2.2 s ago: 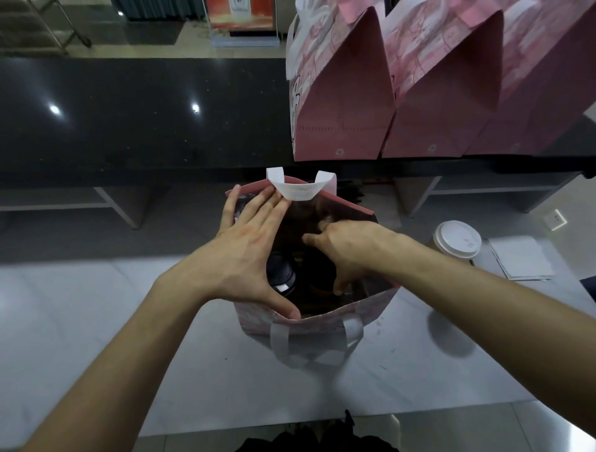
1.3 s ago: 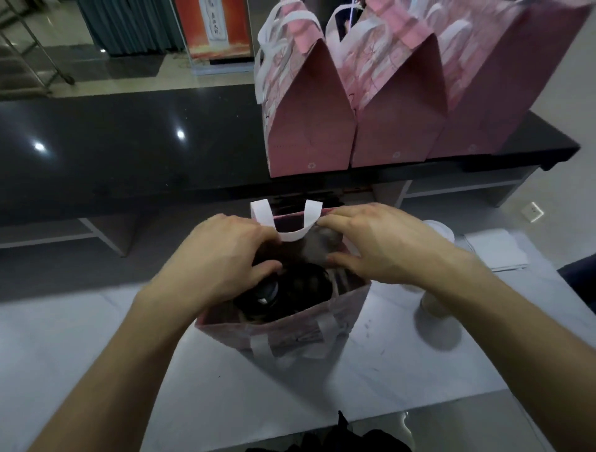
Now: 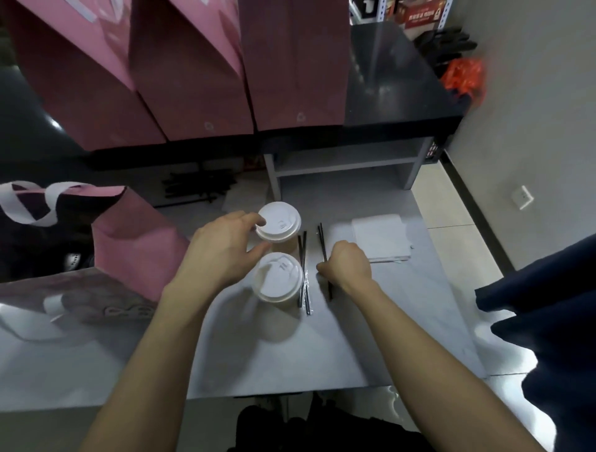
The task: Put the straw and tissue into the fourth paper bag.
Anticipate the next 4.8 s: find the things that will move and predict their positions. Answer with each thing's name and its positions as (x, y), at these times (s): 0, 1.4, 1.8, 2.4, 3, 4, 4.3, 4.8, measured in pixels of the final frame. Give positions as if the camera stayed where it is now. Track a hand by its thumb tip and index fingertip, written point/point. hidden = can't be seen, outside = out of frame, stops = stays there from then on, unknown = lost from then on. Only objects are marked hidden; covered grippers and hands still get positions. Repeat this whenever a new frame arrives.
pink paper bag with white handles: (79, 256) (79, 256) (79, 256) (79, 256) (79, 256) (79, 256) (79, 256) (13, 260)
pair of black straws: (324, 256) (330, 183) (350, 194) (309, 175) (334, 170) (69, 109) outside (54, 216)
white tissues: (381, 237) (375, 231) (372, 219) (341, 200) (354, 207) (97, 165) outside (74, 221)
left hand: (271, 241)/(264, 218) (337, 186)/(336, 192) (367, 208)/(361, 201) (326, 183)/(331, 175) (348, 188)/(349, 179) (47, 130)/(51, 116) outside outside
right hand: (325, 269)/(337, 267) (390, 226)/(386, 230) (398, 199)/(385, 206) (392, 224)/(390, 229) (365, 193)/(363, 189) (96, 145)/(96, 141) outside (83, 212)/(80, 210)

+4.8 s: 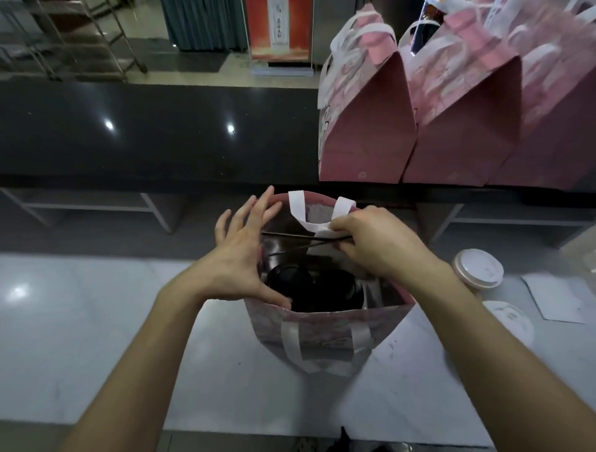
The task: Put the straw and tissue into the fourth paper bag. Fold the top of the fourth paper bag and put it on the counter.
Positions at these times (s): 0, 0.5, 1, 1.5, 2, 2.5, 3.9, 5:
left hand: (292, 304)/(274, 187) (287, 273)/(283, 218) (261, 321)/(254, 234) (267, 272)/(266, 218) (275, 264)/(276, 225) (268, 264)/(307, 222) (275, 246)/(274, 229) (269, 247)/(272, 240)
right hand: (341, 241)/(333, 237) (333, 251)/(338, 241) (384, 330)/(399, 226) (372, 282)/(377, 223) (369, 272)/(367, 238) (367, 269)/(362, 234) (373, 255)/(375, 235) (375, 245)/(378, 244)

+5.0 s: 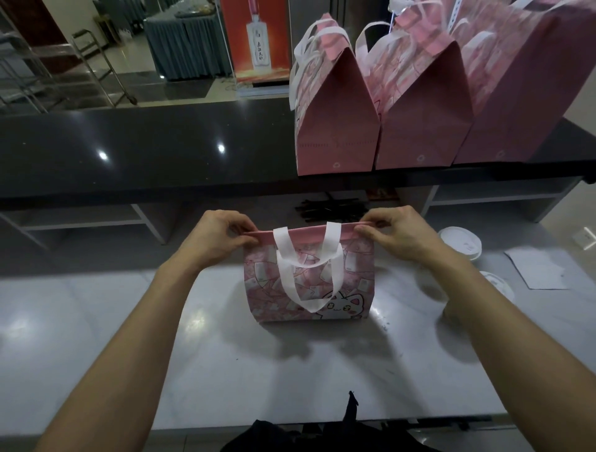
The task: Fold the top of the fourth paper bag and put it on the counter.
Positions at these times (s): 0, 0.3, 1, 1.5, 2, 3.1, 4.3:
pink paper bag with white handles: (309, 273) (308, 272) (308, 273) (306, 278) (305, 289) (220, 306) (225, 130)
left hand: (255, 241)/(257, 234) (293, 219)/(287, 202) (261, 251)/(265, 230) (259, 226)/(245, 196) (252, 333)/(257, 288) (211, 395)/(198, 303) (225, 166)/(197, 111)
right hand: (354, 228)/(358, 229) (316, 223)/(319, 199) (352, 244)/(352, 221) (352, 243)/(357, 261) (351, 312)/(346, 284) (239, 381)/(282, 290) (256, 210)/(279, 177)

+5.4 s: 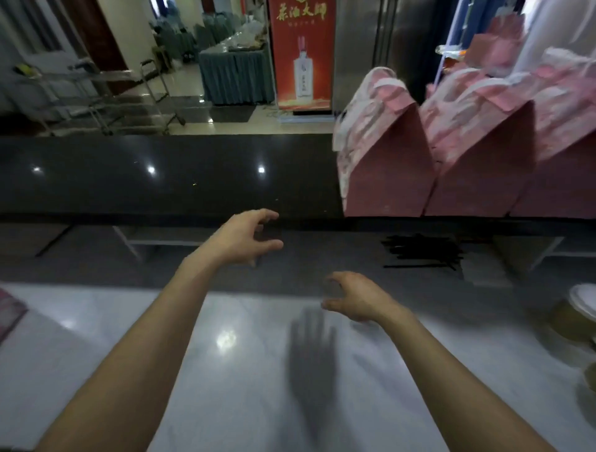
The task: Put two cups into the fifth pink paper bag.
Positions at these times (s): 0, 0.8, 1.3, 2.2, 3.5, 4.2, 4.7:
pink paper bag with white handles: hidden outside outside (304, 389) (479, 354) (495, 325) (495, 330)
brown paper cup with white lid: (575, 312) (575, 312) (575, 312) (575, 312) (575, 312) (582, 279) outside
left hand: (282, 245)/(278, 215) outside outside (247, 392)/(243, 340) (477, 277)/(480, 265) (427, 276)/(439, 243) (440, 245)/(444, 242)
right hand: (321, 303)/(327, 274) outside outside (414, 378)/(408, 368) outside (574, 269)/(590, 249) outside

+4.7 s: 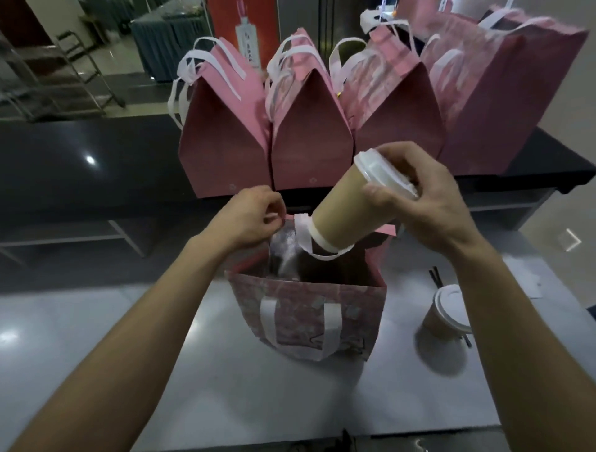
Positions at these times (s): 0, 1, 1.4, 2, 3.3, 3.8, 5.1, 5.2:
brown paper cup with white lid: (359, 203) (308, 254) (288, 291) (283, 285) (290, 273) stops
brown paper cup with white lid: (449, 312) (449, 312) hidden hidden (443, 209) (345, 227) (330, 278) (329, 279)
left hand: (278, 218)/(282, 216) (263, 315)/(277, 212) (263, 322)/(279, 211) (266, 314)/(278, 210) (346, 240)/(337, 232) (292, 301)/(302, 222) (298, 312)/(300, 206) (299, 312)/(301, 206)
right hand: (369, 186)/(371, 155) (302, 275)/(291, 226) (297, 313)/(271, 268) (286, 305)/(264, 258) (427, 201)/(440, 160) (347, 206)/(344, 185) (338, 280)/(329, 256) (337, 282)/(327, 259)

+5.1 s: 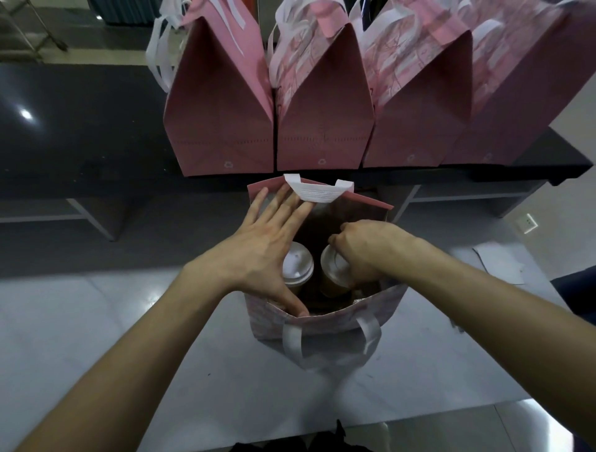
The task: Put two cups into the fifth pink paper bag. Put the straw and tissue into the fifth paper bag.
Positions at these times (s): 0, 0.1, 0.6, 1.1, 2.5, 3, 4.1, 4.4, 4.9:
pair of black straws: (457, 301) (457, 301) (457, 301) (448, 289) (468, 256) (473, 253) (454, 250) (454, 252) (486, 245)
white tissues: (500, 263) (500, 263) (500, 263) (500, 263) (500, 268) (485, 262) (471, 246) (474, 247) (499, 254)
left hand: (313, 312)/(313, 192) (314, 312)/(314, 192) (317, 267)/(324, 214) (433, 245)/(420, 229) (480, 265)/(468, 245) (474, 261)/(472, 258) (461, 246)/(455, 244) (458, 246)/(453, 245) (486, 260)/(478, 258)
right hand: (346, 272)/(334, 245) (345, 274)/(331, 248) (347, 250)/(340, 239) (435, 286)/(454, 290) (509, 277)/(510, 279) (493, 272)/(498, 269) (496, 277)/(500, 246) (499, 257)/(500, 254) (520, 247)/(517, 261)

